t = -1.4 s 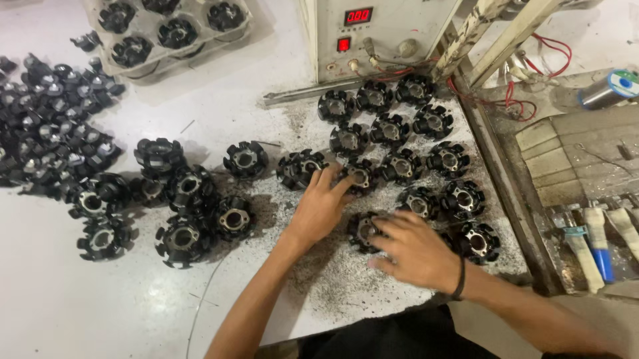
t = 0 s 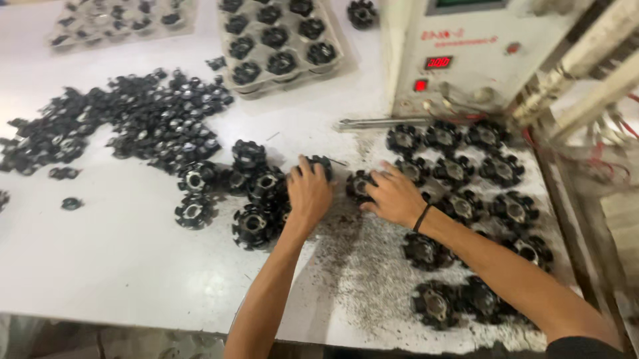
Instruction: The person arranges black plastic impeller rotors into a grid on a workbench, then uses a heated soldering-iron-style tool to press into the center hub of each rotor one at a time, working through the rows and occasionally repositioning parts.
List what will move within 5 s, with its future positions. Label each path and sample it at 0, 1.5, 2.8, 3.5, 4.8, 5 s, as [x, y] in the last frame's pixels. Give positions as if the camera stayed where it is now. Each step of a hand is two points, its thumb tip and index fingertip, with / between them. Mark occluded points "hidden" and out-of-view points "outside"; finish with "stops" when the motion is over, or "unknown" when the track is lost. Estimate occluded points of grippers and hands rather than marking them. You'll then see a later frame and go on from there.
black rotor with metal hub: [364, 186] [369, 144] stops
black rotor with metal hub: [318, 170] [371, 177] stops
black rotor with metal hub: hidden [374, 231] [374, 256] stops
black rotor with metal hub: [292, 221] [292, 221] [308, 215] [382, 305] [388, 307] [388, 307]
black rotor with metal hub: hidden hidden hidden [270, 187] [325, 156] [331, 155]
black rotor with metal hub: [254, 223] [254, 223] [254, 223] [254, 223] [335, 214] [336, 211]
left hand: [334, 183]/[314, 168] [360, 221]/[375, 195] [336, 220]/[312, 219] [383, 332]/[384, 304] [350, 234]/[345, 212] [341, 174]/[337, 152]
right hand: [363, 205]/[370, 186] [390, 251]/[382, 227] [375, 282]/[383, 260] [392, 314]/[389, 279] [329, 177]/[330, 159] [342, 232]/[347, 211]

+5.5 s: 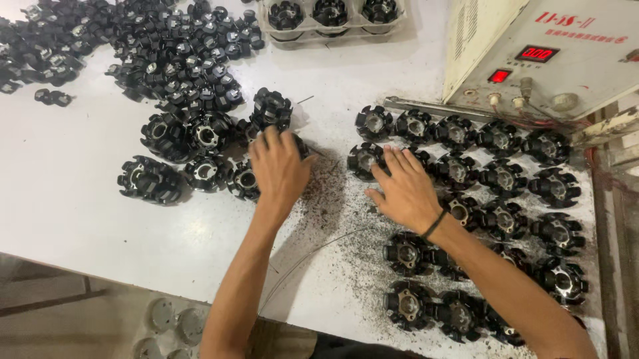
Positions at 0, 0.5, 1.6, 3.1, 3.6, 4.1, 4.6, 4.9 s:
black rotor with metal hub: [287, 148] [368, 206] [370, 195] stops
black rotor with metal hub: hidden [292, 153] [361, 238] stops
black rotor with metal hub: hidden hidden [360, 293] [363, 294] [363, 294] [363, 294] [357, 293] [349, 305]
black rotor with metal hub: hidden hidden hidden [332, 168] [332, 151] stops
black rotor with metal hub: hidden hidden hidden [266, 133] [323, 195] [324, 189] stops
black rotor with metal hub: hidden hidden hidden hidden [254, 151] [317, 232] stops
black rotor with metal hub: [207, 172] [207, 172] [207, 172] [207, 172] [207, 172] [207, 172] [236, 209] [237, 208]
left hand: [318, 155]/[288, 131] [334, 177]/[322, 155] [348, 327]/[357, 301] [289, 138]/[267, 126] [267, 170]/[256, 149] [291, 206]/[272, 189] [254, 227]/[239, 210] [257, 223]/[240, 211]
right hand: [364, 188]/[373, 163] [365, 214]/[370, 195] [375, 261]/[368, 240] [338, 186]/[334, 159] [329, 218]/[323, 190] [333, 234]/[322, 209] [362, 318]/[330, 291] [349, 328]/[341, 285]

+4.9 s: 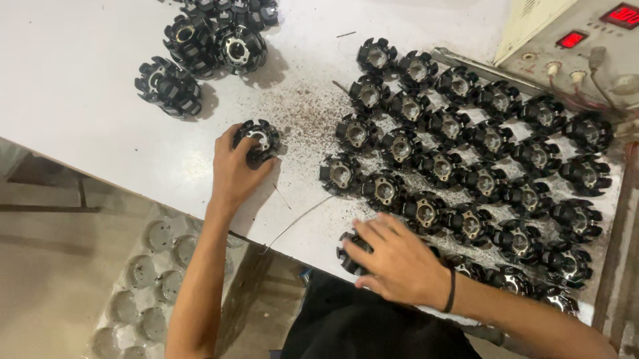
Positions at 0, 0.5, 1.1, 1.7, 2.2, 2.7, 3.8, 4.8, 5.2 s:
thin solder wire: [298, 219] hidden hidden hidden hidden hidden [232, 298] [198, 329] [349, 325]
black rotor with metal hub: [356, 253] [371, 246] [369, 255] [371, 261] stops
black rotor with metal hub: [257, 141] [331, 228] stops
left hand: [272, 161]/[257, 145] [324, 256]/[326, 234] [328, 255]/[331, 229] [421, 106]/[425, 58] [467, 145]/[474, 98] [410, 84]/[404, 46] [208, 298]/[214, 290] [37, 336]/[50, 327] [323, 310]/[330, 268]
right hand: [354, 274]/[352, 233] [366, 277]/[377, 254] [349, 280]/[370, 261] [429, 104]/[448, 66] [497, 135]/[525, 101] [402, 142]/[414, 98] [254, 278]/[221, 284] [469, 339]/[457, 318] [490, 355]/[480, 336]

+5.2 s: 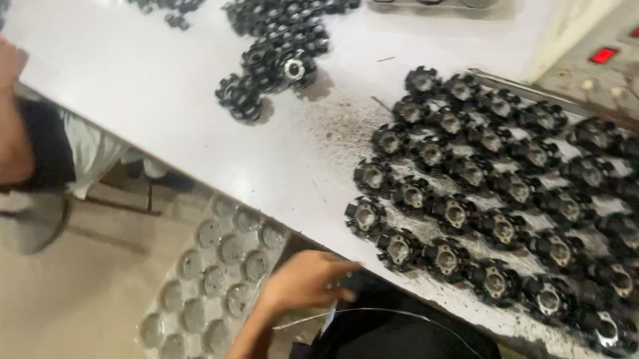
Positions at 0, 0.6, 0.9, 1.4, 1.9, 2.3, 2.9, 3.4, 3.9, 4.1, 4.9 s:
thin solder wire: [374, 310] [460, 337] [509, 351] outside outside [571, 347] hidden hidden hidden hidden hidden
left hand: [351, 302]/[360, 266] outside outside outside [551, 332]/[579, 331] [549, 340]/[570, 337] [548, 343]/[569, 341] [544, 345]/[570, 342] [549, 352]/[572, 349] [604, 318]/[634, 320] [568, 299]/[583, 299]
right hand: outside/[513, 341] outside outside outside outside outside outside outside outside outside outside

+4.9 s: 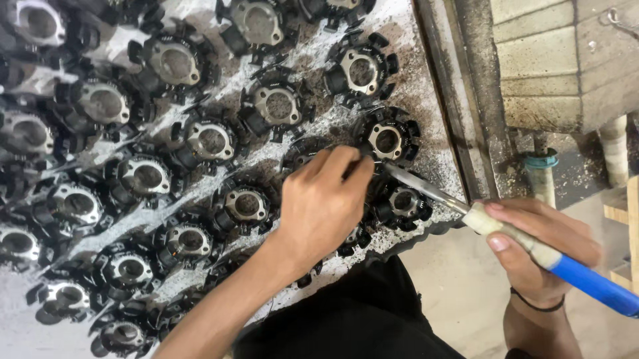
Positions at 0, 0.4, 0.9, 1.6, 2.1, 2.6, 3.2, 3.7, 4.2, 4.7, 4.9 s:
blue-handled soldering iron: [519, 241] [525, 229] [516, 236] [499, 161] [503, 138] [502, 74] outside outside outside outside outside
thin solder wire: hidden hidden hidden [252, 268] [263, 254] [237, 212] [265, 210] [210, 178] [249, 184] [193, 200] [203, 204]
left hand: [354, 175]/[364, 164] [355, 179]/[367, 164] [363, 180]/[372, 161] [315, 112]/[333, 95] [335, 115]/[353, 90] [293, 16]/outside [322, 35]/[335, 15] outside outside outside outside
right hand: [492, 232]/[498, 203] [506, 223]/[509, 193] [483, 222]/[486, 188] [490, 156]/[489, 135] [460, 128]/[461, 93] [486, 73]/[484, 44] outside outside outside outside outside

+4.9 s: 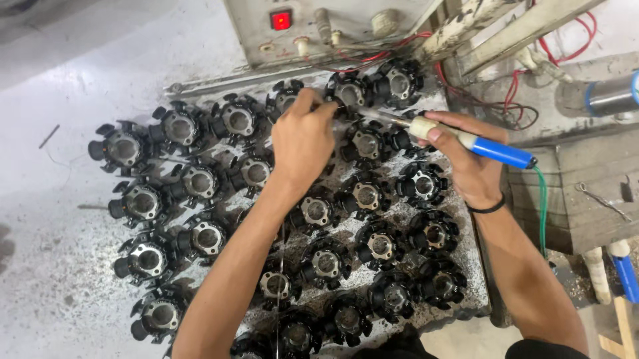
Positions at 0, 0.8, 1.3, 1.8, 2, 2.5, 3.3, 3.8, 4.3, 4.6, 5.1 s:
blue-handled soldering iron: [449, 137] [452, 88] [468, 184] [467, 185] [465, 185] [466, 151] [470, 247] [492, 274] [487, 323] [473, 335] outside
thin solder wire: [282, 259] [291, 257] [286, 285] [286, 293] [288, 297] [296, 287] hidden hidden hidden hidden hidden
left hand: [324, 117]/[335, 106] [337, 112]/[340, 108] [330, 163]/[342, 150] [343, 161]/[348, 154] [343, 167]/[350, 157] [351, 152]/[350, 149] [345, 222]/[352, 210] [325, 244]/[338, 225] [353, 272]/[362, 260] [351, 277]/[364, 260] [348, 322]/[371, 297]
right hand: [434, 133]/[432, 116] [420, 88]/[415, 79] [450, 176]/[445, 159] [448, 178]/[444, 162] [441, 180]/[439, 164] [441, 152]/[438, 141] [446, 236]/[445, 216] [472, 265]/[466, 245] [463, 311]/[463, 287] [440, 320]/[444, 293] [469, 351]/[469, 333]

